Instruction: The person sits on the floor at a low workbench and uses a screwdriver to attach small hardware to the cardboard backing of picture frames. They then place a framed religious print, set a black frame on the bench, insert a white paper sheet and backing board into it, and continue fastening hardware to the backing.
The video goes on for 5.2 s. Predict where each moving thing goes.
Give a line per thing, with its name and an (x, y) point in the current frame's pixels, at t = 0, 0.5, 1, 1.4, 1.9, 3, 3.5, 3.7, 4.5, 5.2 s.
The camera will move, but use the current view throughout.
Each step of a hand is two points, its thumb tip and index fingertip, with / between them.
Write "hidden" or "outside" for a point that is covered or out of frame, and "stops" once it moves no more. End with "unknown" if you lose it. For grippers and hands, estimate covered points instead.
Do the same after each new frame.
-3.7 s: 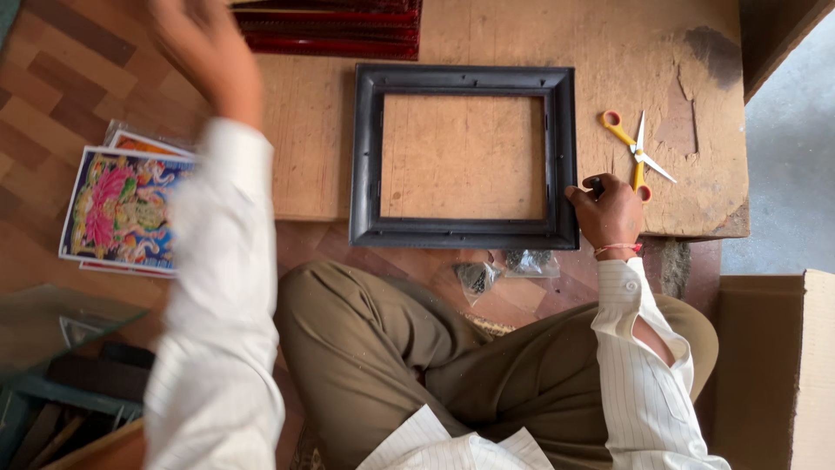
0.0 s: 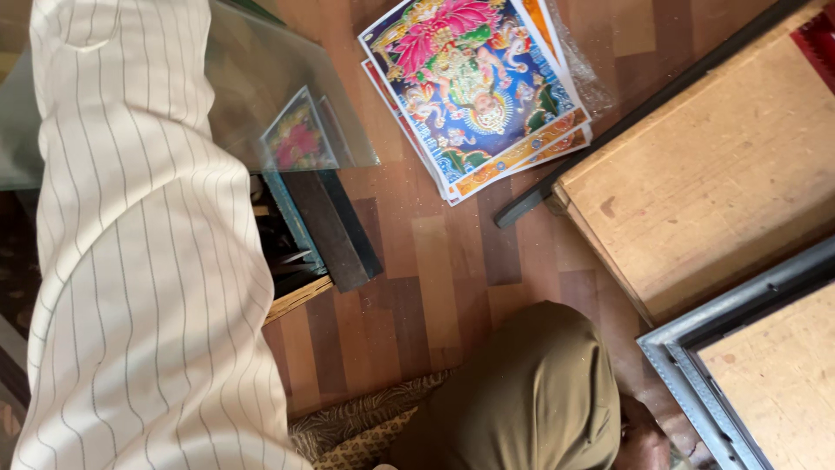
picture frame with black back and red-gold front: (776, 385) (776, 385) (776, 385) (776, 385) (776, 385) (819, 368) (823, 378) (825, 378) (823, 372) (797, 365)
clear glazing sheet: hidden hidden outside outside (809, 359) (787, 342) (791, 351) (793, 352) (794, 345) (768, 339)
left hand: (289, 1)/outside outside outside outside (718, 235)/(720, 213) (702, 268)/(715, 246) (703, 269)/(716, 242) (705, 269)/(720, 239) (712, 271)/(737, 220) (706, 269)/(723, 236)
right hand: (604, 411)/(611, 393) (610, 406)/(610, 384) outside outside outside (786, 438)/outside outside outside outside/(828, 468) outside

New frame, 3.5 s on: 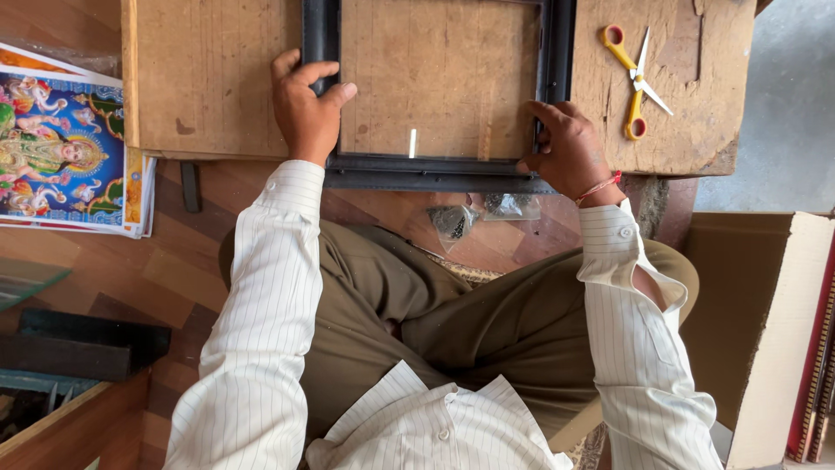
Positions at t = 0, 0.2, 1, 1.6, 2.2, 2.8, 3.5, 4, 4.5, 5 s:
left hand: (353, 91)/(333, 69) (354, 90)/(331, 64) (357, 87)/(315, 44) (353, 90)/(330, 61) (348, 92)/(328, 63) (353, 95)/(338, 63) (355, 93)/(340, 66) (359, 99)/(338, 64) (351, 85)/(298, 46) (360, 88)/(311, 54)
right hand: (522, 172)/(529, 107) (521, 168)/(532, 104) (526, 165)/(543, 117) (534, 160)/(566, 122) (531, 160)/(542, 137) (526, 156)/(541, 134) (528, 152)/(530, 132) (527, 147)/(526, 139) (542, 103)/(586, 95) (539, 108)/(571, 86)

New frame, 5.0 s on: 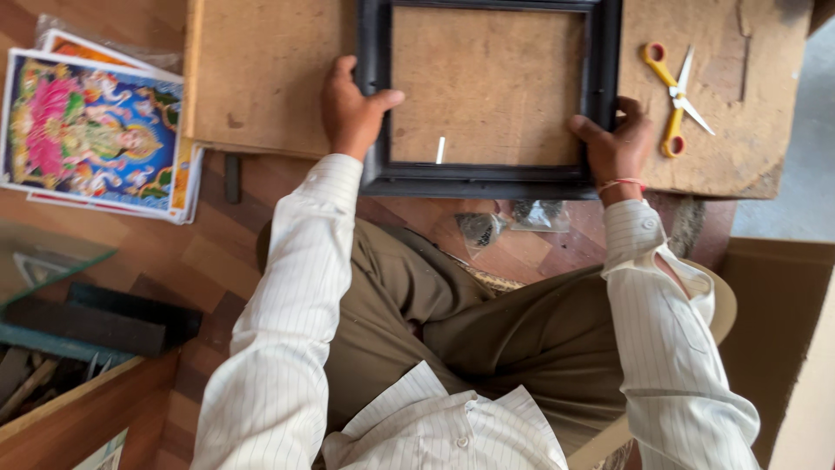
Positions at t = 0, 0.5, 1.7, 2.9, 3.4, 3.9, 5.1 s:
left hand: (398, 94)/(354, 60) (406, 95)/(362, 62) (410, 94)/(369, 63) (407, 94)/(365, 63) (406, 94)/(364, 61) (401, 97)/(363, 67) (406, 84)/(370, 54)
right hand: (573, 123)/(607, 102) (441, 153)/(469, 84) (387, 192)/(415, 102) (477, 92)/(549, 32) (526, 106)/(593, 45) (403, 128)/(434, 47) (609, 96)/(643, 64)

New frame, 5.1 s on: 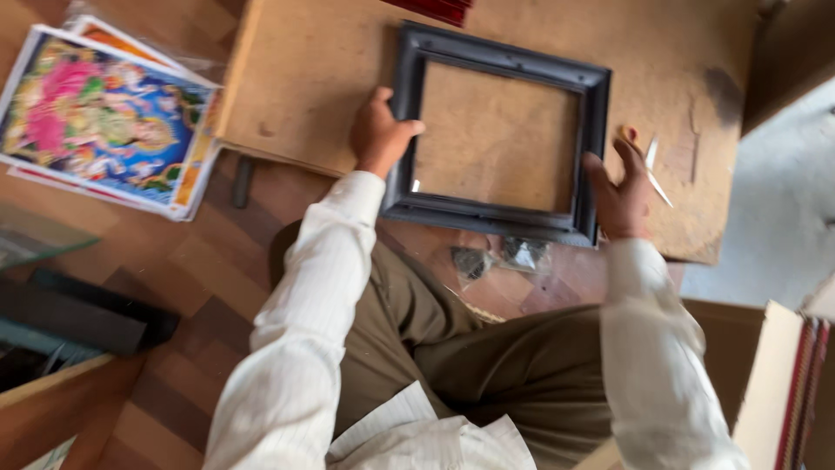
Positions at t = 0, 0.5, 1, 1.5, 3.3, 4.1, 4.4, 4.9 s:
picture frame with black back and red-gold front: (498, 137) (500, 141) (500, 141) (500, 141) (500, 141) (486, 133) (482, 136) (481, 141)
blue goddess print with white back: (107, 121) (107, 121) (115, 118) (111, 110) (519, 39) (496, 134) (492, 135) (490, 142)
left hand: (417, 125)/(388, 94) (337, 96)/(325, 89) (208, 193)/(174, 169) (134, 167)/(133, 162) outside (407, 131)/(383, 96) (403, 135)/(378, 94) (403, 132)/(372, 92)
right hand: (588, 163)/(617, 142) (605, 192)/(605, 181) (602, 199)/(608, 187) (596, 198)/(603, 188) (507, 137)/(496, 143) (551, 192)/(558, 190) (566, 190)/(595, 185) (560, 191)/(582, 182)

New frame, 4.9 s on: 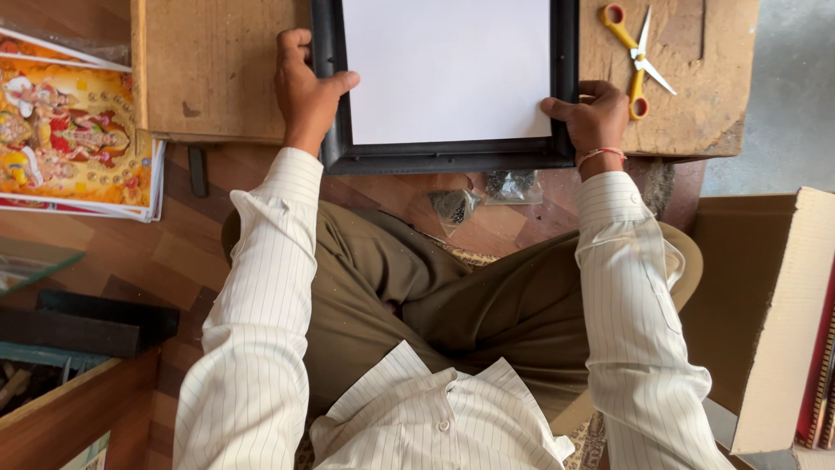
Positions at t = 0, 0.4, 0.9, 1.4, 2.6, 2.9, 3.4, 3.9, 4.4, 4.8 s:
left hand: (356, 76)/(309, 37) (360, 74)/(318, 38) (360, 72)/(316, 33) (360, 75)/(313, 33) (353, 86)/(307, 35) (349, 89)/(306, 35) (352, 88)/(306, 34) (354, 81)/(308, 33) (340, 65)/(318, 40) (322, 71)/(317, 50)
right hand: (546, 104)/(572, 88) (550, 105)/(580, 84) (550, 104)/(582, 84) (546, 104)/(581, 85) (542, 106)/(571, 86) (539, 106)/(571, 87) (538, 107)/(567, 88) (545, 102)/(574, 84) (564, 92)/(580, 84) (487, 180)/(490, 171)

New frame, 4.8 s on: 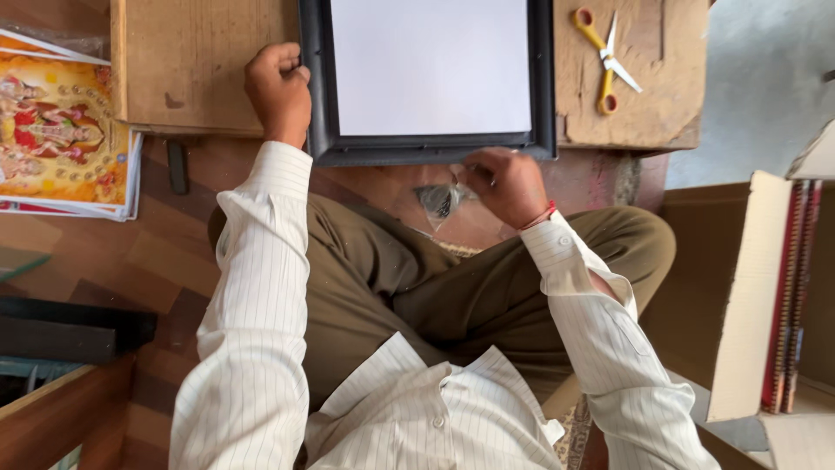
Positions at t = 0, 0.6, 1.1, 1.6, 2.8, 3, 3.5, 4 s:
brown backing board: hidden outside outside outside (455, 32) (453, 33) (437, 42) (426, 47)
left hand: (305, 70)/(301, 49) (310, 57)/(299, 71) outside outside (325, 65)/(316, 56) (321, 67)/(315, 54) (330, 74)/(312, 63) (321, 77)/(301, 64)
right hand: (470, 175)/(473, 166) (541, 112)/(546, 107) (535, 106)/(540, 99) (552, 92)/(550, 87) (603, 104)/(599, 73) (596, 107)/(596, 79) (564, 122)/(569, 103) (544, 108)/(565, 100)

